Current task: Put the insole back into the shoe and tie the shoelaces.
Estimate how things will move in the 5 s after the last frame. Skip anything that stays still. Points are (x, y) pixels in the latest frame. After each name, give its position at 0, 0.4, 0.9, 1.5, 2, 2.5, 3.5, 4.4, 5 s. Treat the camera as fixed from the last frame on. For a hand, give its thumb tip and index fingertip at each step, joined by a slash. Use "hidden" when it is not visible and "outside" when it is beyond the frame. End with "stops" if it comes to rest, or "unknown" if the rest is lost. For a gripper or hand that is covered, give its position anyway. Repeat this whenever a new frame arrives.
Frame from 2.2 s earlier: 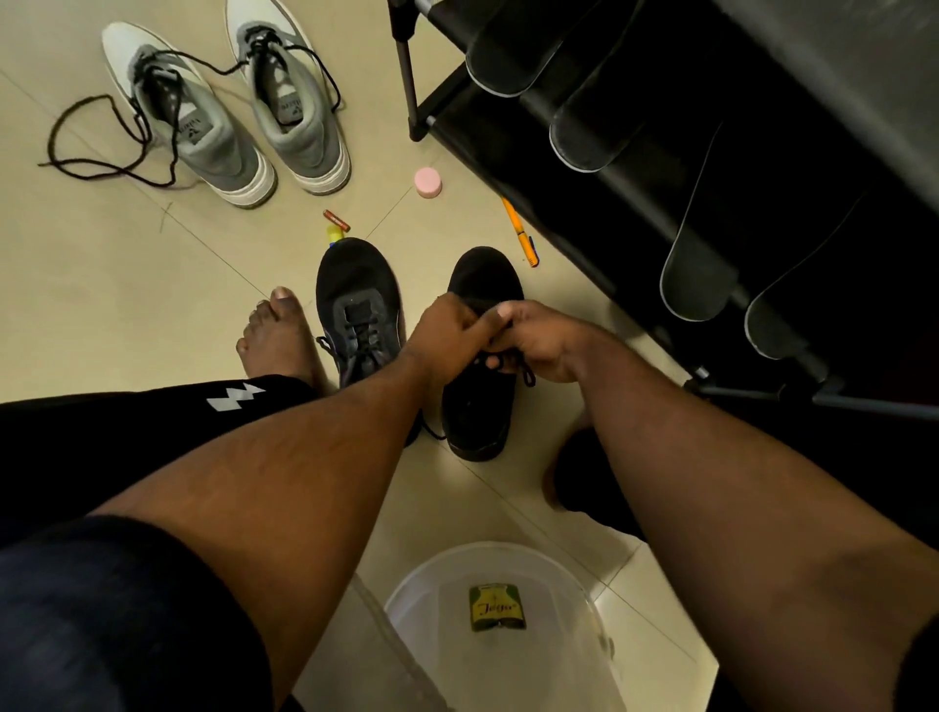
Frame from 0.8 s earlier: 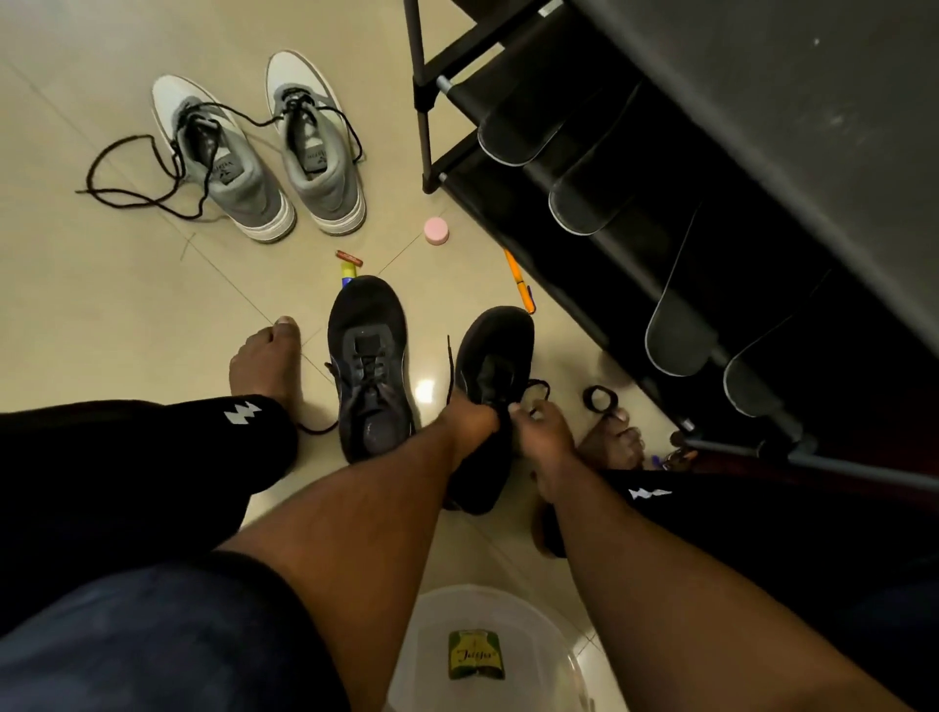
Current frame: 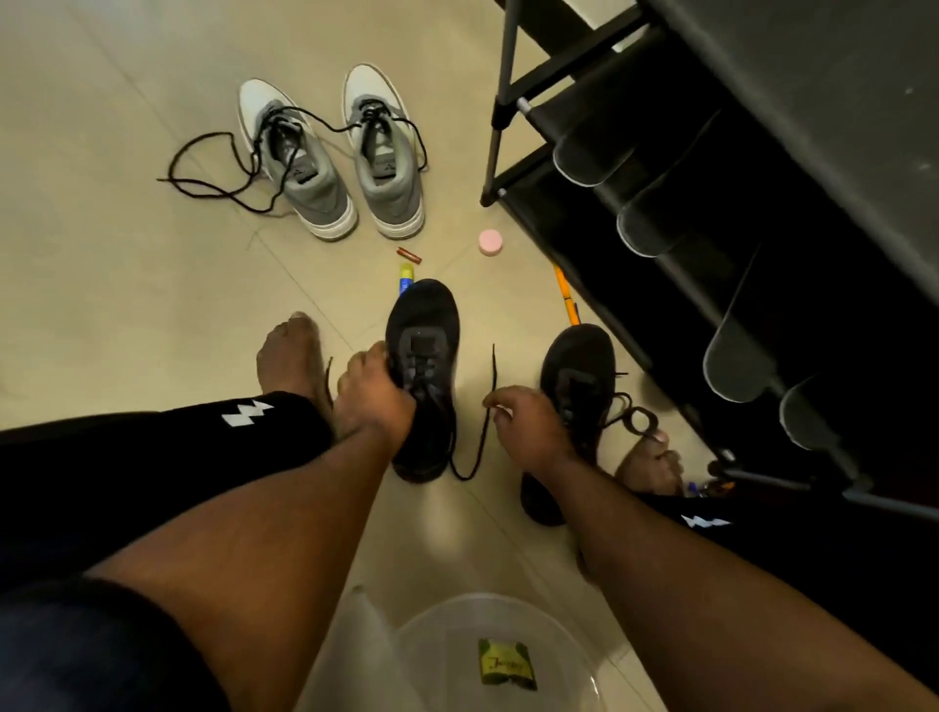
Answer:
black sneaker: (424, 379) (425, 366) (456, 372) (475, 367) (481, 364) (482, 365) (489, 370) (547, 671) (590, 529)
left hand: (397, 389)/(381, 343) (419, 401)/(420, 345) (429, 406)/(421, 414) (471, 365)/(478, 367) (471, 374)/(476, 375) (467, 372)/(470, 375) (441, 368)/(447, 375) (498, 356)/(530, 397) (590, 238)/(558, 279)
right hand: (497, 408)/(484, 400) (450, 407)/(453, 400) (524, 390)/(520, 396) (496, 365)/(492, 369) (502, 373)/(495, 371) (499, 374)/(494, 375) (509, 384)/(508, 389) (598, 402)/(542, 385) (618, 247)/(605, 213)

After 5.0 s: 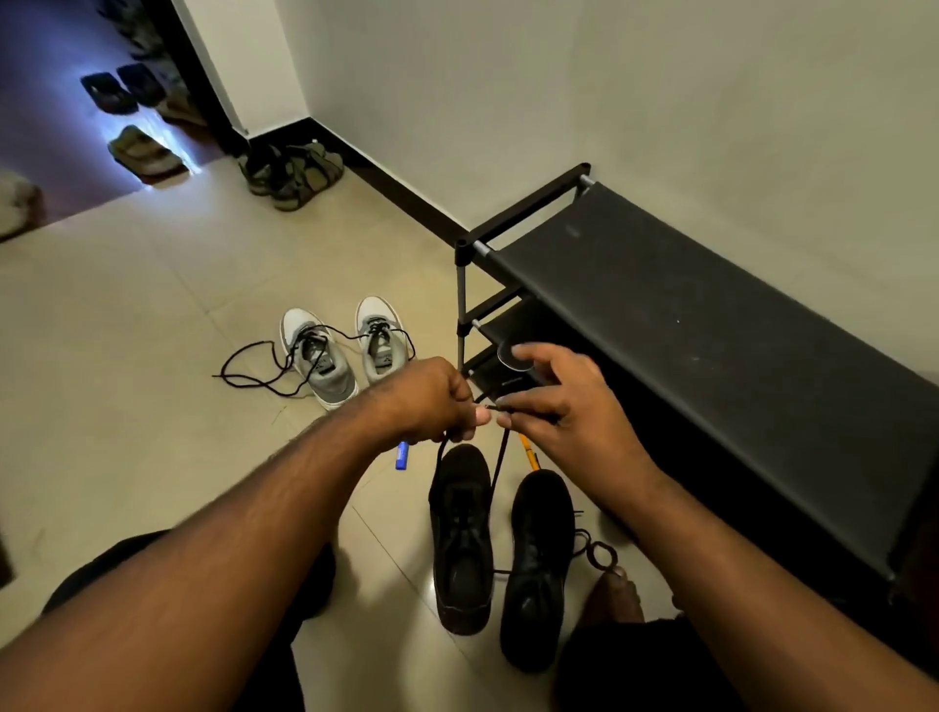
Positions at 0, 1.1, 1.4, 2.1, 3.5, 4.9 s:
left hand: (492, 411)/(477, 434) (376, 499)/(365, 481) (376, 520)/(378, 477) (406, 514)/(400, 514) (449, 495)/(468, 508) (468, 516)/(469, 522)
right hand: (500, 416)/(494, 399) (569, 454)/(561, 460) (564, 513)/(560, 503) (547, 507)/(538, 503) (489, 488)/(475, 492) (475, 541)/(480, 534)

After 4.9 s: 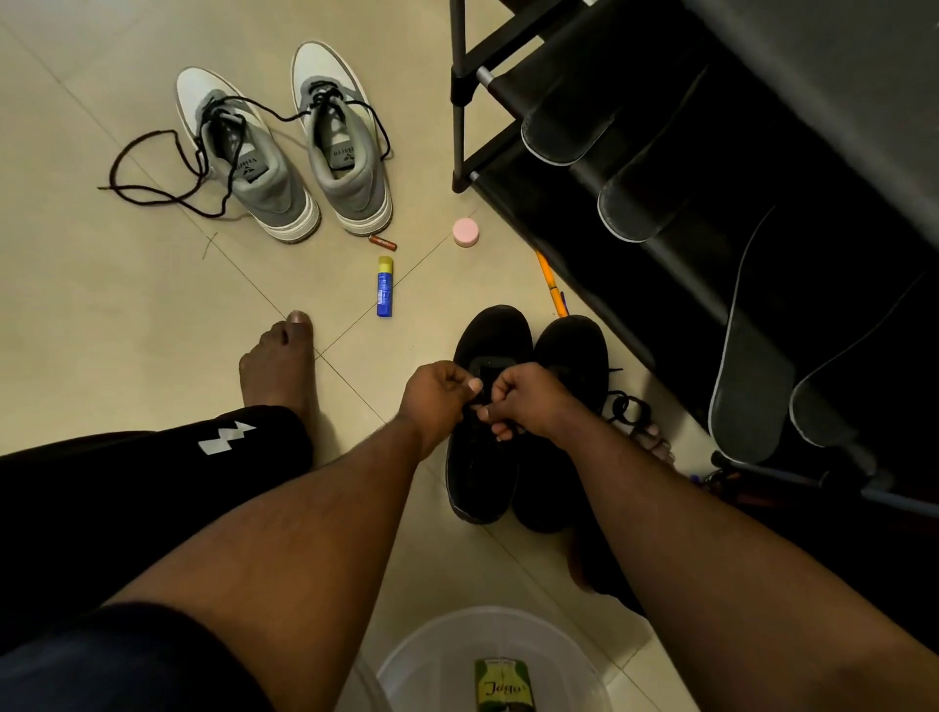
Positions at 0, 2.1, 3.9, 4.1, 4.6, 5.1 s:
black sneaker: (487, 414) hidden (524, 363) (524, 363) (452, 417) (409, 414)
white and grey sneaker: (246, 154) (246, 154) (246, 154) (246, 154) (246, 154) (227, 146)
black insole with light edge: (763, 345) (763, 345) (737, 329) (740, 332) (749, 340) (749, 340)
right hand: (485, 412)/(492, 405) (592, 346)/(609, 337) (746, 281)/(791, 315) (715, 300)/(803, 296) (422, 412)/(444, 399) (346, 225)/(330, 170)

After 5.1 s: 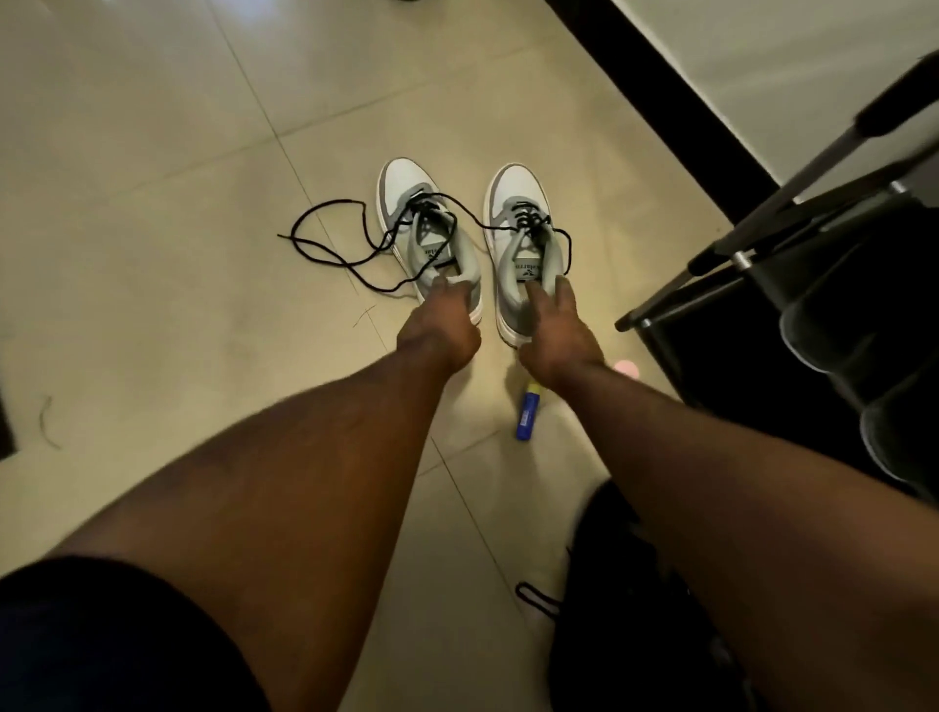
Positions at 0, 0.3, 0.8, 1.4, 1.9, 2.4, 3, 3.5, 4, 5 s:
black sneaker: (657, 651) (656, 662) (653, 689) stops
white and grey sneaker: (524, 250) (519, 247) (466, 417) (467, 422) (493, 433) (515, 465) (527, 474) (524, 478) (514, 484) (523, 490)
white and grey sneaker: (427, 238) (427, 235) (377, 414) stops
left hand: (473, 329)/(469, 288) (473, 298)/(469, 256) (434, 505)/(417, 507) (445, 430)/(439, 434) (489, 467)/(471, 451) (516, 424)/(515, 393) (517, 438)/(502, 427) (520, 438)/(500, 437) (511, 450)/(508, 421) (505, 509)/(496, 510)
right hand: (528, 347)/(526, 290) (516, 298)/(514, 292) (470, 525)/(463, 510) (533, 419)/(525, 422) (516, 476)/(508, 468) (490, 498)/(492, 490) (552, 497)/(540, 477) (519, 513)/(518, 487) (619, 517)/(601, 492) (546, 528)/(557, 532)

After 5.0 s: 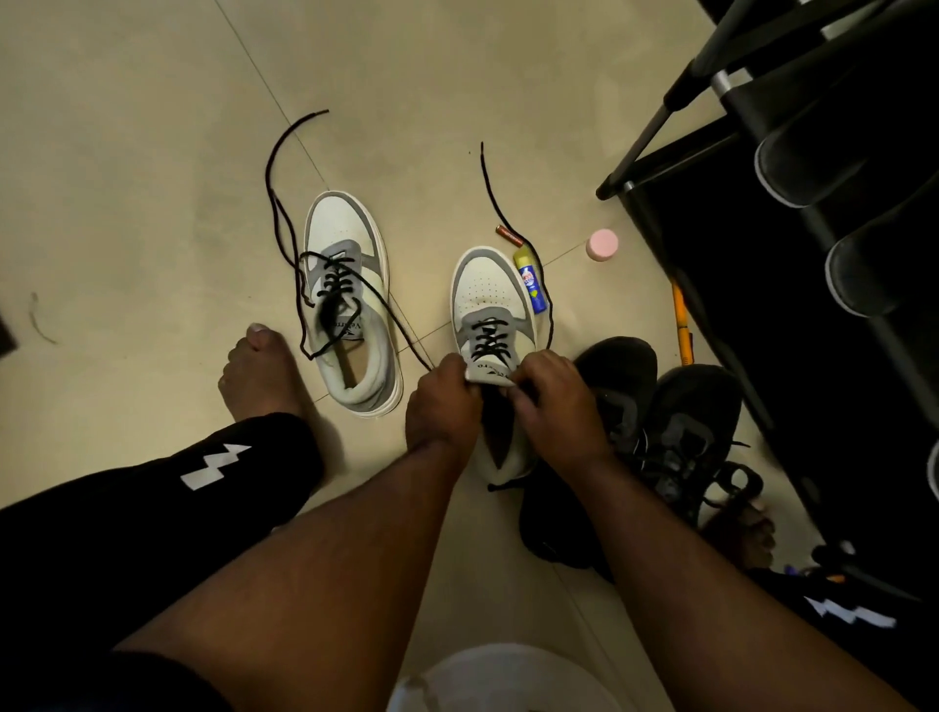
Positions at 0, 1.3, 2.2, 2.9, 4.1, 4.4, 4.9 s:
white and grey sneaker: (493, 360) (495, 366) (495, 366) (526, 474) (556, 498) (545, 478) (504, 383)
left hand: (470, 373)/(463, 375) (480, 348)/(484, 349) (473, 352)/(471, 344) (478, 360)/(518, 404) (609, 294)/(676, 289) (660, 295)/(661, 198) (321, 348)/(322, 303)
right hand: (506, 387)/(515, 389) (513, 348)/(505, 345) (520, 351)/(519, 346) (612, 421)/(549, 416) (781, 166)/(847, 96) (704, 284)/(685, 264) (661, 352)/(668, 346)

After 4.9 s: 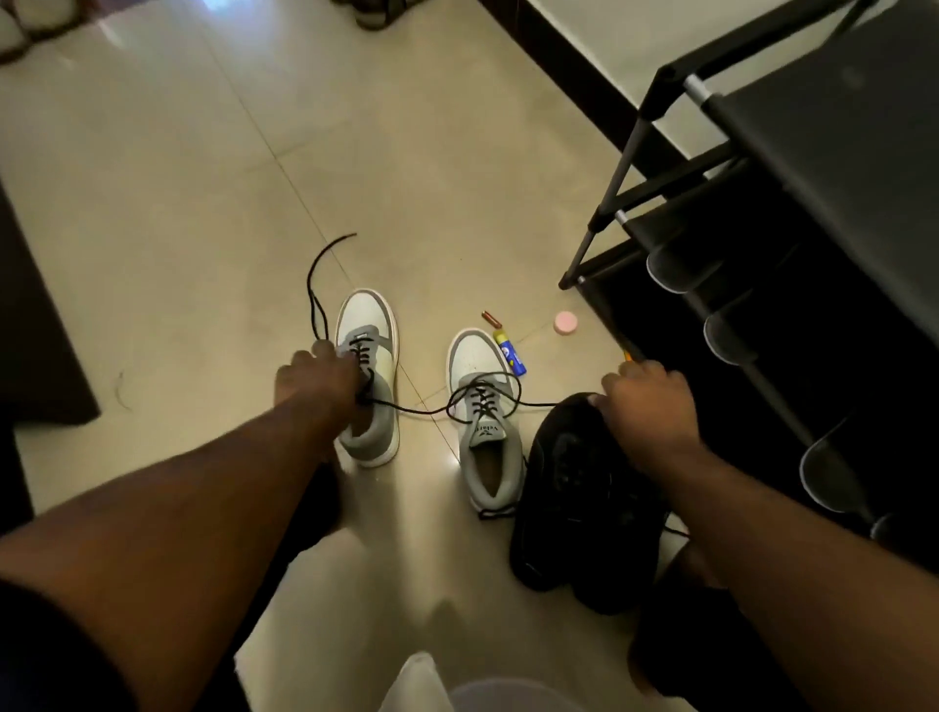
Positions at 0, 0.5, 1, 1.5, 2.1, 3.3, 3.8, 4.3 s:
left hand: (350, 398)/(351, 366) (450, 407)/(450, 405) (467, 417)/(468, 403) (470, 416)/(461, 418) (443, 417)/(455, 418) (487, 405)/(484, 383) (497, 389)/(488, 394) (487, 391)/(492, 391)
right hand: (601, 395)/(609, 391) (523, 409)/(519, 412) (513, 412)/(502, 387) (526, 423)/(514, 399) (543, 413)/(538, 416) (503, 406)/(500, 380) (507, 404)/(516, 399) (505, 417)/(507, 410)

